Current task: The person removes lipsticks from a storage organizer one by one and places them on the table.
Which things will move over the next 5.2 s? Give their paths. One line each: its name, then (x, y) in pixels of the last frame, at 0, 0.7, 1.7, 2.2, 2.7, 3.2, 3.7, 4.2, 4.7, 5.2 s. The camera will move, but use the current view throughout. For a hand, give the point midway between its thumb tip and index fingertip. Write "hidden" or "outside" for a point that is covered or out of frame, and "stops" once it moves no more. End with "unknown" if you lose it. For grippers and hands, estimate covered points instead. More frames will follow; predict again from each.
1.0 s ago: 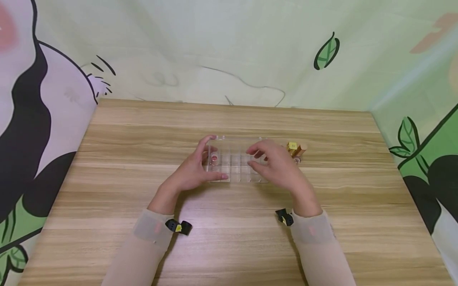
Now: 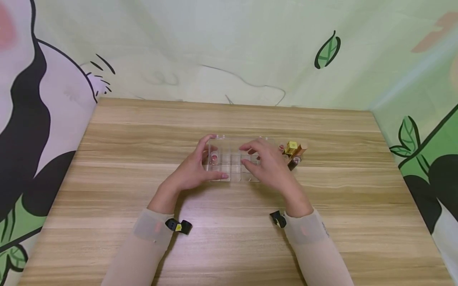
right hand: (237, 155) (231, 156) (223, 158) (219, 156) (216, 155) (211, 156) (213, 158) (214, 158) (215, 156) (217, 153)

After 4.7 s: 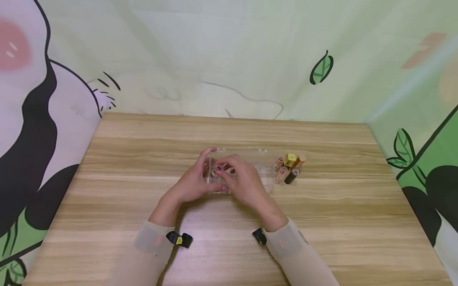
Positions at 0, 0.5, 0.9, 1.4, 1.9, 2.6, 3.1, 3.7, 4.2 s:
clear and gold lipstick with red tip: (217, 171) (218, 169) (221, 166) (225, 162) (233, 159) (241, 156) (246, 156) (255, 154) (261, 154)
right hand: (216, 167) (218, 164) (221, 161) (227, 158) (234, 155) (244, 150) (248, 150) (256, 149) (263, 148)

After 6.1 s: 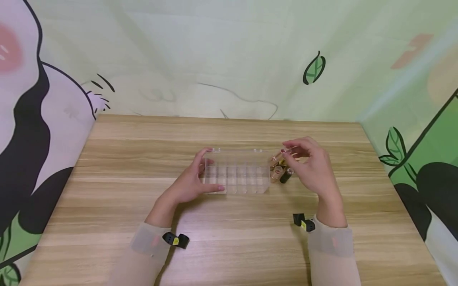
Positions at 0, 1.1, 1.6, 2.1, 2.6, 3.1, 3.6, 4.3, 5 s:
clear and gold lipstick with red tip: (278, 156) (292, 159) (297, 160) (304, 161) (305, 163) (303, 167) (302, 170) (299, 173) (297, 173)
right hand: (278, 149) (290, 151) (295, 151) (302, 152) (302, 154) (299, 159) (297, 162) (294, 164) (291, 167)

